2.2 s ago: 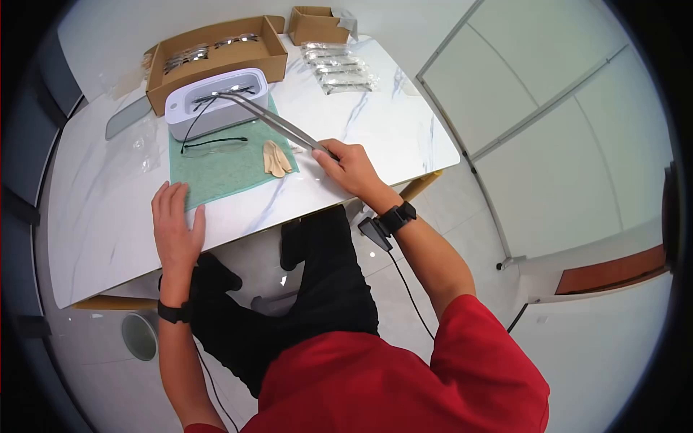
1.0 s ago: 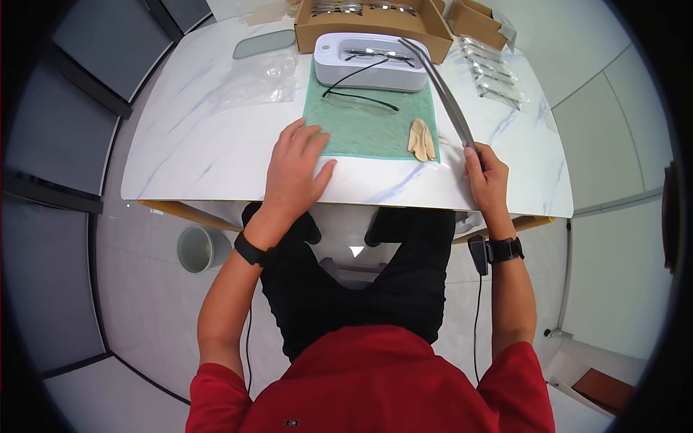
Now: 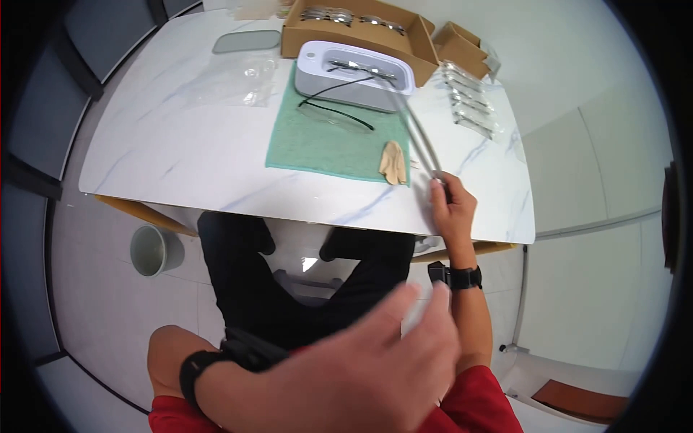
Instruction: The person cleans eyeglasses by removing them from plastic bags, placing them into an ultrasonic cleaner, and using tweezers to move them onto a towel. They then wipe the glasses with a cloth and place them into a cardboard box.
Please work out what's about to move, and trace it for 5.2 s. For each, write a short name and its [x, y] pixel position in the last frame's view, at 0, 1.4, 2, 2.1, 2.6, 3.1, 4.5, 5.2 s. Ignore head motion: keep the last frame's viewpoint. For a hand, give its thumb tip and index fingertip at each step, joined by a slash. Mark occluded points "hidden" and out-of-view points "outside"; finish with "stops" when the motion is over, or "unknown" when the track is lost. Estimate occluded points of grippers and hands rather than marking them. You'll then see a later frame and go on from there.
long metal tweezers: [416, 132] [453, 129] [431, 144] [434, 153] stops
black-armed eyeglasses: [336, 115] [336, 115] [336, 115] [336, 115] [334, 111] [349, 106] [331, 137] [325, 129]
small beige cloth: [392, 162] [392, 162] [392, 162] [392, 162] [392, 162] [392, 162] [304, 160] [352, 121]
left hand: [415, 365]/[426, 340] [293, 181]/[287, 159] [293, 182]/[287, 161] [292, 180]/[286, 160] [286, 174]/[281, 158] [296, 156]/[286, 122] [294, 151]/[306, 140] [279, 154]/[295, 140]
right hand: [433, 183]/[436, 175] [468, 186]/[470, 181] [453, 178]/[460, 169] [450, 173]/[458, 159] [368, 132]/[365, 117] [387, 125]/[381, 122] [309, 167]/[310, 150] [359, 131]/[359, 120]

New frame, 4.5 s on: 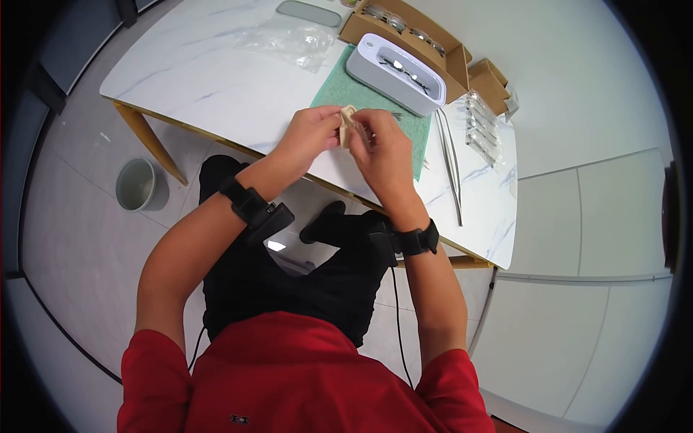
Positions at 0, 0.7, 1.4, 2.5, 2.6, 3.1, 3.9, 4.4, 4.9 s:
black-armed eyeglasses: [368, 117] [367, 107] [381, 100] [375, 109] [371, 104] [368, 111] [366, 103] [395, 96] [413, 81]
small beige cloth: [348, 126] [399, 107] [367, 128] [400, 133] [407, 132] hidden hidden [412, 133] [412, 133]
left hand: [339, 115]/[348, 112] [330, 111]/[343, 107] [340, 116]/[356, 107] [332, 110]/[349, 109] [328, 107]/[344, 106] [329, 112]/[339, 104] [339, 89]/[346, 89] [326, 62]/[326, 68] [325, 49]/[300, 43]
right hand: [351, 132]/[358, 117] [403, 117]/[407, 107] [373, 122]/[368, 114] [404, 128]/[399, 118] [408, 129]/[405, 120] [410, 109]/[395, 116] [400, 110]/[389, 110] [426, 105]/[417, 103] [440, 99]/[431, 97]

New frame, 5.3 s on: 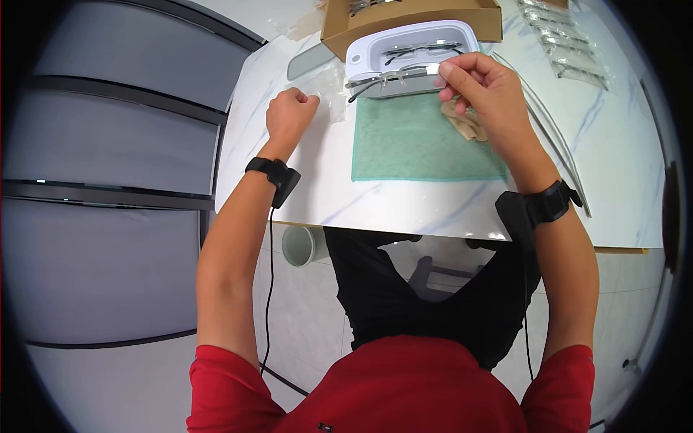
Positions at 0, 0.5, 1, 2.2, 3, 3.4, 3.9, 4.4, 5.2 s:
black-armed eyeglasses: [394, 78] [393, 84] [394, 89] [331, 170] [332, 169] [360, 175] [394, 170] [517, 174] [592, 94]
clear plastic bag: [323, 106] [325, 107] [314, 115] [300, 170] [313, 176] [366, 188] [411, 168] [524, 181] [595, 96]
left hand: [316, 99]/[304, 107] [324, 100]/[309, 112] [309, 128]/[305, 136] [324, 188]/[319, 191] [355, 204]/[346, 208] [344, 196]/[330, 180] [386, 204]/[374, 193] [480, 203]/[488, 185] [569, 417]/[585, 395]
right hand: [444, 67]/[438, 70] [440, 72]/[437, 76] [435, 77]/[433, 79] [338, 193]/[338, 183] [365, 191]/[366, 178] [393, 168]/[397, 161] [445, 149]/[437, 129] [572, 154]/[563, 144] [622, 86]/[620, 88]

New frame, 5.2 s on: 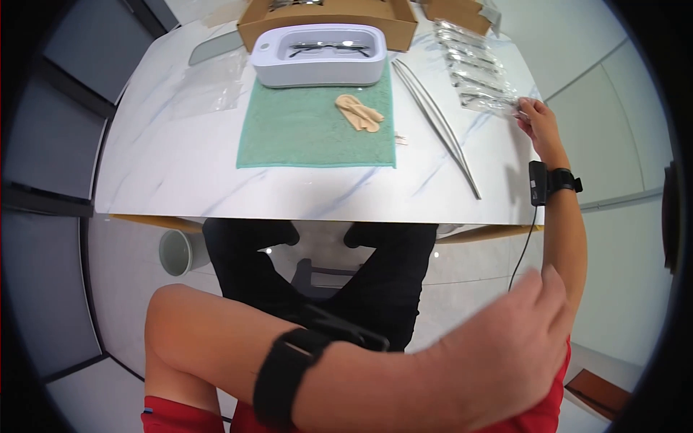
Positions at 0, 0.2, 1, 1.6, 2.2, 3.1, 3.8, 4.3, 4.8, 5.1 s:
long metal tweezers: [442, 123] [442, 123] [442, 123] [442, 123] [442, 123] [469, 71] [351, 45] [357, 36] [355, 94] [354, 112]
black-armed eyeglasses: [329, 48] [329, 48] [329, 48] [329, 48] [329, 48] [329, 48] [332, 44] [324, 35] [314, 90] [311, 113]
small beige cloth: [358, 113] [358, 113] [358, 113] [354, 111] [365, 143] stops
left hand: [527, 351]/[533, 328] [550, 371]/[554, 347] [496, 419]/[502, 393] [323, 246]/[331, 218] [242, 176]/[238, 155] [237, 174]/[233, 164] stops
right hand: [522, 99]/[518, 101] [519, 98]/[517, 102] [523, 93]/[532, 90] [364, 127]/[366, 108] [421, 125]/[425, 102] [492, 121]/[487, 114] [406, 57]/[408, 47] [423, 51]/[421, 40] [435, 119]/[418, 92] [421, 125]/[405, 98]

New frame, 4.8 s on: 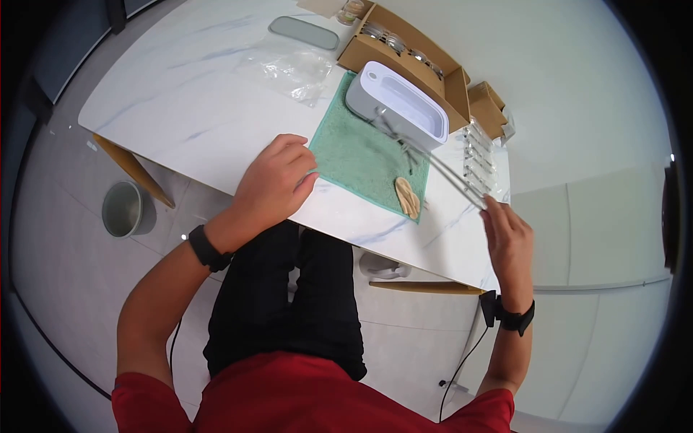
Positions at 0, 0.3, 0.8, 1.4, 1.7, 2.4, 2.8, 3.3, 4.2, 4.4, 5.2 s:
long metal tweezers: [445, 172] [430, 180] [494, 99] [459, 73] [461, 75] [471, 82] [484, 123] [489, 141] [455, 169] [454, 180] [454, 180]
black-armed eyeglasses: [397, 141] [375, 153] stops
thin-framed eyeglasses: [427, 63] [427, 63] [427, 63] [427, 63] [423, 62] [436, 60] [432, 78] [404, 109] stops
left hand: [308, 174]/[311, 168] [308, 177]/[311, 170] [309, 179]/[313, 171] [311, 181]/[312, 171] [309, 181]/[312, 171] [310, 180]/[310, 171] [309, 177]/[309, 172] [307, 174]/[307, 171] [313, 173]/[320, 165] [318, 155]/[333, 132] [351, 95]/[370, 79]
right hand: [485, 214]/[488, 197] [468, 210]/[471, 191] [514, 132]/[516, 124] [476, 85]/[476, 85] [478, 86]/[479, 86] [493, 98]/[492, 94] [514, 160]/[514, 147] [508, 174]/[510, 158] [449, 191]/[457, 188] [456, 186]/[458, 185] [457, 188]/[456, 189]

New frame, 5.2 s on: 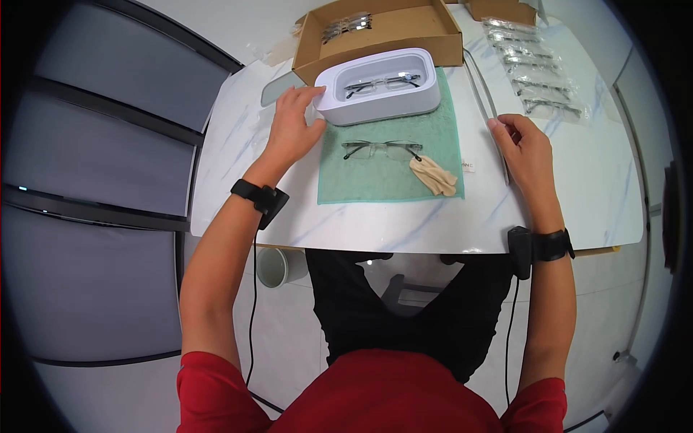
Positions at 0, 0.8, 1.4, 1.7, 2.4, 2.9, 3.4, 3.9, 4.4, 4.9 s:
black-armed eyeglasses: [382, 148] [389, 148] [369, 187] [379, 161] [367, 154] [366, 169] [348, 170] [354, 176] [362, 188] [361, 192]
small beige cloth: [433, 175] [433, 175] [367, 168] [359, 185] [377, 213] [403, 150] [376, 208] [371, 180] [365, 174] [378, 176]
left hand: [317, 120]/[321, 93] [366, 158]/[366, 144] [365, 189]/[369, 189] [356, 188]/[365, 190] [347, 172]/[362, 171] [348, 184]/[362, 189] [334, 182]/[346, 191] [334, 185]/[341, 201] [339, 196]/[349, 212] [340, 201]/[356, 215]
right hand: [492, 123]/[503, 123] [449, 164]/[450, 151] [388, 182]/[368, 170] [376, 203]/[362, 191] [377, 206]/[375, 192] [394, 157]/[395, 144] [363, 211]/[362, 201] [379, 184]/[375, 175] [370, 181]/[369, 174] [373, 175]/[373, 165]

